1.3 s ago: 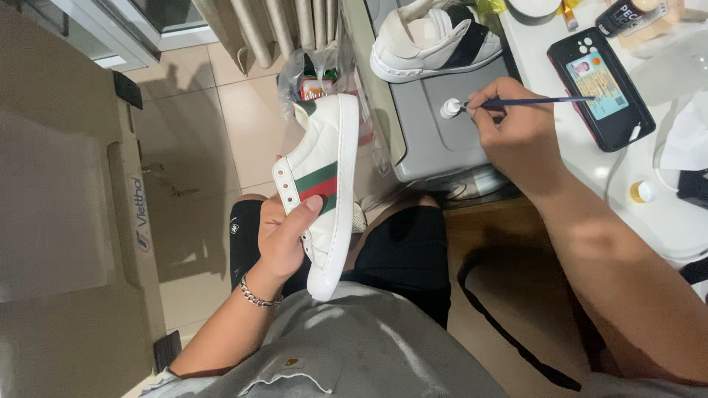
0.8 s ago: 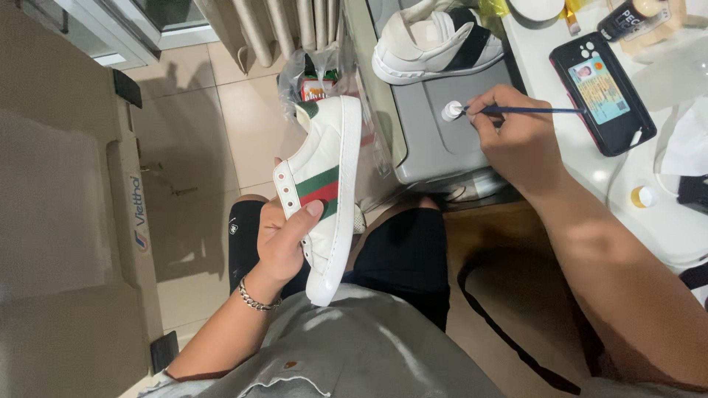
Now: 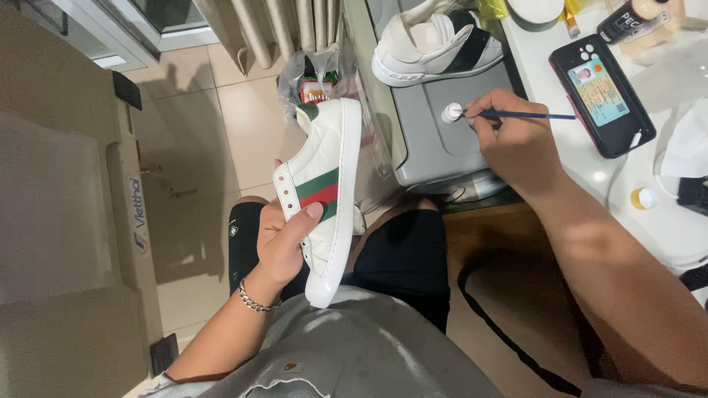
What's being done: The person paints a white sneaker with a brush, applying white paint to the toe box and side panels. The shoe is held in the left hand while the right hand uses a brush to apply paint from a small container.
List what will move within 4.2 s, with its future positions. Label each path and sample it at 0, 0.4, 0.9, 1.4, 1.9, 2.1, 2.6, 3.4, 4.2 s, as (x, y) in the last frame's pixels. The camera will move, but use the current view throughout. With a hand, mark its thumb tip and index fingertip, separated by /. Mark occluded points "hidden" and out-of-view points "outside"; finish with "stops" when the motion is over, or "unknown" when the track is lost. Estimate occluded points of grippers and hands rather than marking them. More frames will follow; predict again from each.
white sneaker with green and red stripes: (323, 196) (323, 196) (315, 197) (337, 197) (349, 206) (351, 214) (350, 217) stops
blue-handled paintbrush: (515, 114) (518, 112) (570, 102) (507, 194) (489, 221) (494, 201) (489, 210) (498, 209) (493, 223)
left hand: (316, 211)/(323, 233) (315, 211)/(323, 229) (311, 212)/(291, 247) (335, 214)/(317, 239) (347, 227)/(332, 249) (346, 235)/(326, 258) (343, 239)/(314, 263) (344, 242)/(317, 263) (343, 239)/(335, 260)
right hand: (469, 110)/(472, 118) (472, 110)/(475, 118) (498, 93)/(504, 92) (449, 201)/(493, 189) (424, 231)/(458, 231) (431, 205)/(465, 210) (429, 220)/(464, 223) (437, 208)/(472, 216) (432, 217)/(472, 227)

